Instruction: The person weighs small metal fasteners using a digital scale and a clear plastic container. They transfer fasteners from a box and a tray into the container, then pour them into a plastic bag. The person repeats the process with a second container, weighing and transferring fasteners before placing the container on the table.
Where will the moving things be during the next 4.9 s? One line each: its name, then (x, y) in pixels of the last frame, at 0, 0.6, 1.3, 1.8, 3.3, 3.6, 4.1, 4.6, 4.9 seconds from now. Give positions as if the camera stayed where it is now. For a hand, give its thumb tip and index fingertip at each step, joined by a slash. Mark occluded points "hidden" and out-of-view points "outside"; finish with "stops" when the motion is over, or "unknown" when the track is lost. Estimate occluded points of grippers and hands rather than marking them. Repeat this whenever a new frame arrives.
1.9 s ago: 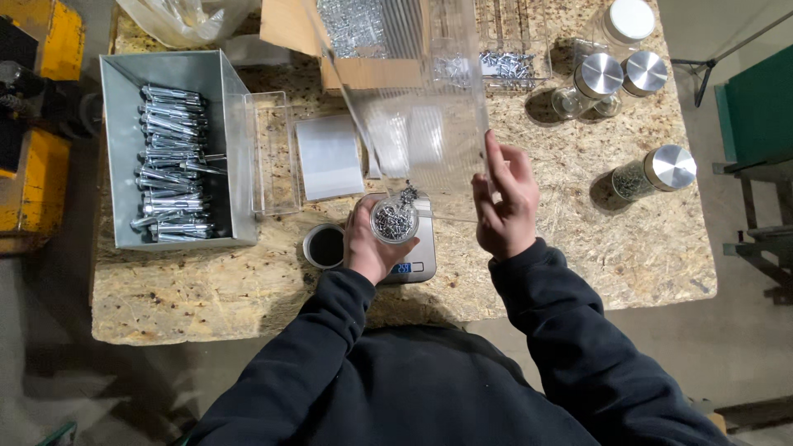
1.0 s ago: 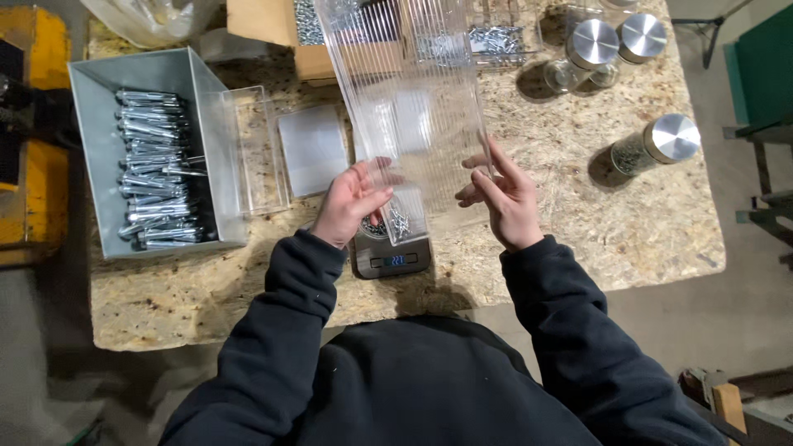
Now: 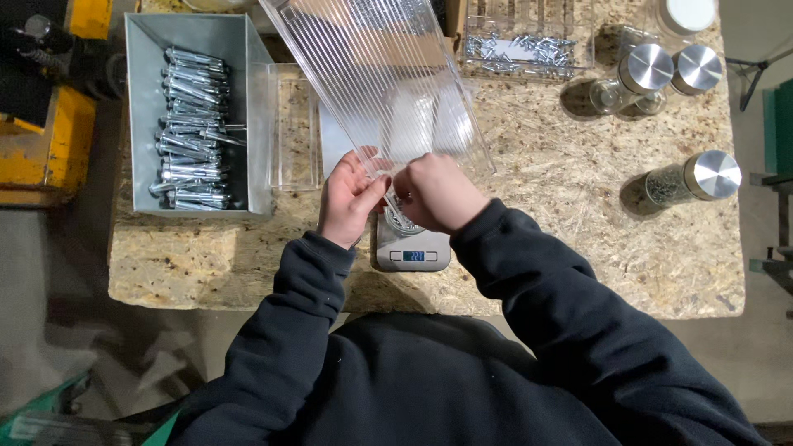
clear ribbed plastic tray: (372, 81) (329, 86) (298, 77) (339, 68) (299, 84) (287, 92) (292, 91) (300, 92) (320, 94)
pinch of small screws: (399, 202) (454, 196) (532, 202) (561, 234) (436, 197) (426, 206) (428, 199) (441, 207) (439, 191)
left hand: (381, 177)/(373, 162) (352, 177)/(338, 168) (335, 172)/(322, 154) (363, 162)/(349, 146) (336, 179)/(323, 179) (328, 179)/(310, 187) (327, 179)/(312, 188) (331, 182)/(317, 190) (347, 190)/(332, 189)
right hand: (408, 201)/(407, 201) (450, 203)/(446, 185) (536, 212)/(527, 187) (558, 239)/(558, 221) (441, 202)/(438, 191) (425, 210)/(422, 201) (431, 206)/(432, 195) (434, 213)/(443, 204) (432, 198)/(444, 188)

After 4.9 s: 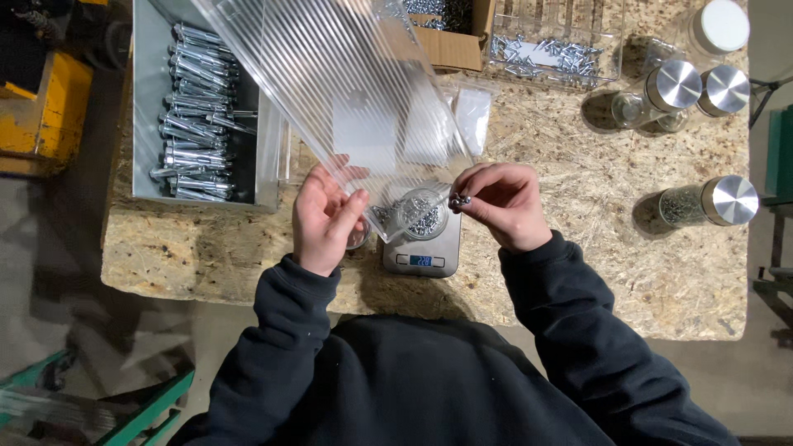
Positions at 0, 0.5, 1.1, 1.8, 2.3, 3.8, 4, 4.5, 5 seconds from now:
clear ribbed plastic tray: (341, 89) (338, 95) (319, 95) (341, 97) (344, 91) (326, 81) (329, 79) (347, 84) (346, 85)
pinch of small screws: (458, 202) (457, 207) (427, 211) hidden hidden hidden hidden hidden hidden
left hand: (361, 193)/(346, 191) (356, 201)/(342, 182) (346, 195)/(333, 195) (358, 196)/(342, 183) (362, 194)/(345, 179) (354, 184)/(336, 172) (353, 186)/(330, 158) (363, 192)/(343, 162) (359, 194)/(339, 163)
right hand: (451, 208)/(464, 199) (455, 211)/(461, 207) (429, 219)/(424, 213) (381, 216)/(389, 218) (389, 216)/(393, 215) (386, 196)/(379, 206) (392, 200)/(391, 211) (390, 212)/(396, 211) (396, 208)/(398, 215)

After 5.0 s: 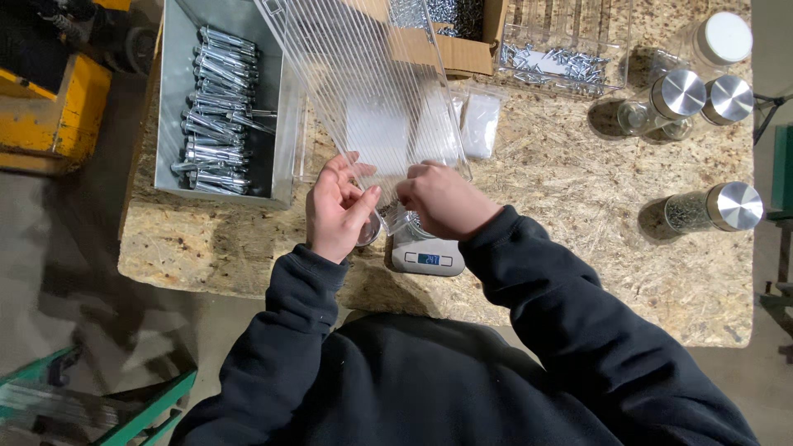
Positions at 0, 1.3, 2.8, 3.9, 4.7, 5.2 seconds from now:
right hand: (408, 205)/(410, 211) (411, 195)/(409, 196) (388, 201)/(395, 203) (390, 209)/(395, 211) stops

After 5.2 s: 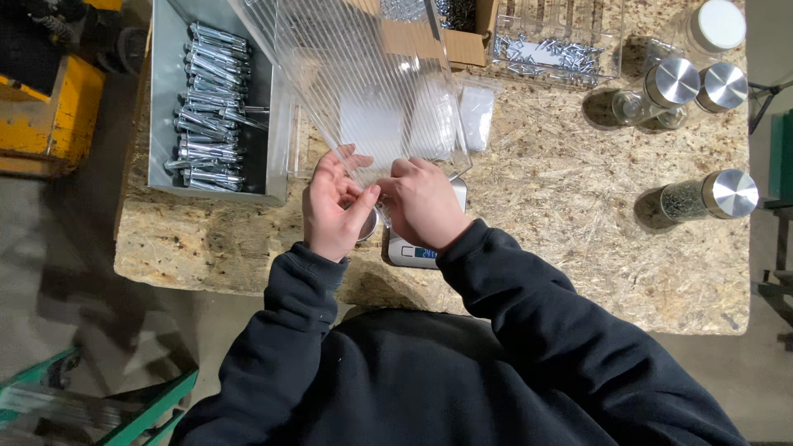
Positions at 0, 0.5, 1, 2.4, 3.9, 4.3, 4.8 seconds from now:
clear ribbed plastic tray: (357, 77) (361, 75) (324, 83) (315, 87) (597, 187) (579, 209) (592, 208)
left hand: (377, 187)/(352, 151) (372, 184)/(350, 150) (356, 178)/(335, 155) (344, 183)/(333, 166) (445, 203)/(454, 184) (425, 195)/(437, 186) (410, 234)/(408, 181)
right hand: (388, 199)/(391, 204) (401, 187)/(397, 193) (437, 212)/(434, 203) (444, 205)/(443, 197) (635, 235)/(634, 236) (628, 249)/(628, 244) (556, 234)/(568, 215)

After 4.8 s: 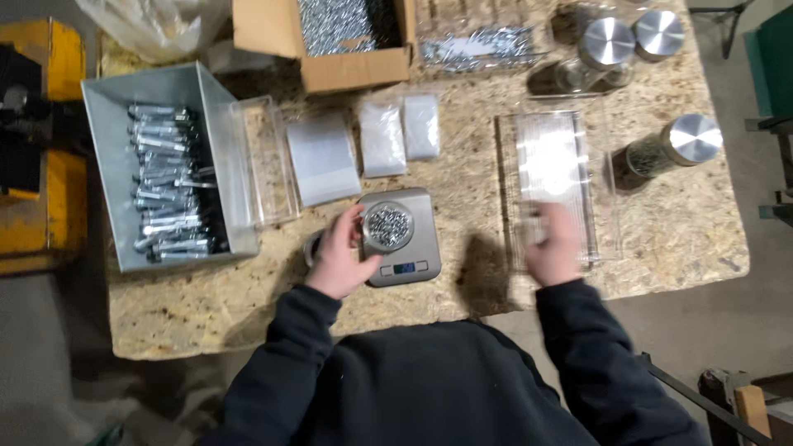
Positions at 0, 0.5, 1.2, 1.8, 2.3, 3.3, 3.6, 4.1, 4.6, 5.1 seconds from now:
cardboard box of screws: (349, 27) (349, 27) (346, 10) (348, 22) (345, 14) stops
stack of large zip bags: (323, 159) (323, 159) (323, 159) (323, 159) (323, 159) (328, 159) (324, 158) (310, 237) (206, 311) (166, 312)
stack of medium zip bags: (382, 138) (382, 138) (382, 138) (382, 138) (382, 138) (375, 149) (374, 147) (404, 178) (278, 306) (244, 300)
stack of small zip bags: (421, 125) (421, 125) (421, 125) (421, 125) (418, 118) (380, 136) (375, 132) (395, 167) (254, 309) (217, 308)
left hand: (377, 259)/(362, 208) (384, 249)/(372, 204) (318, 49)/(311, 60) (317, 75)/(313, 77) (334, 172)/(310, 157) (324, 172)/(294, 143) (321, 174)/(314, 151) (290, 267)/(280, 239) (185, 334)/(169, 320) (204, 316)/(200, 308)
right hand: (523, 222)/(530, 201) (434, 229)/(425, 204) (388, 50)/(402, 57) (406, 73)/(405, 71) (411, 134)/(438, 111) (366, 139)/(392, 131) (363, 140)/(382, 132) (408, 172)/(408, 161) (251, 317)/(263, 286) (225, 311)/(227, 293)

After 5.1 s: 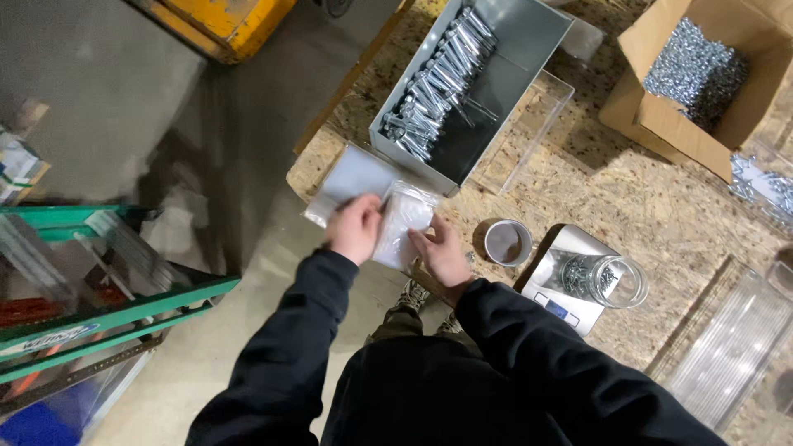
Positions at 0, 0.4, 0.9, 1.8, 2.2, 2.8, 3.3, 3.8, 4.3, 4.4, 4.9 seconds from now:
cardboard box of screws: (698, 77) (698, 77) (698, 77) (700, 85) (698, 86) (667, 142) (661, 169) (652, 162) (682, 165) (682, 165) (671, 160)
stack of medium zip bags: (403, 227) (405, 227) (400, 226) hidden hidden (388, 216) stops
stack of small zip bags: (409, 224) (422, 245) (448, 241) stops
left hand: (380, 217)/(380, 208) (390, 237)/(400, 208) (412, 234)/(430, 222) (647, 116)/(622, 104) (630, 102)/(612, 106) (605, 169)/(588, 172) (602, 192)/(581, 198) (587, 173)/(570, 171) (579, 191)/(551, 174) (574, 202)/(554, 177) (609, 185)/(584, 181)
right hand: (406, 229)/(413, 216) (427, 240)/(441, 240) (474, 261)/(484, 244) (702, 147)/(701, 164) (713, 150)/(703, 159) (669, 219)/(655, 224) (670, 244)/(661, 240) (655, 225)/(641, 239) (694, 243)/(678, 251) (687, 247)/(676, 256) (643, 241)/(643, 247)

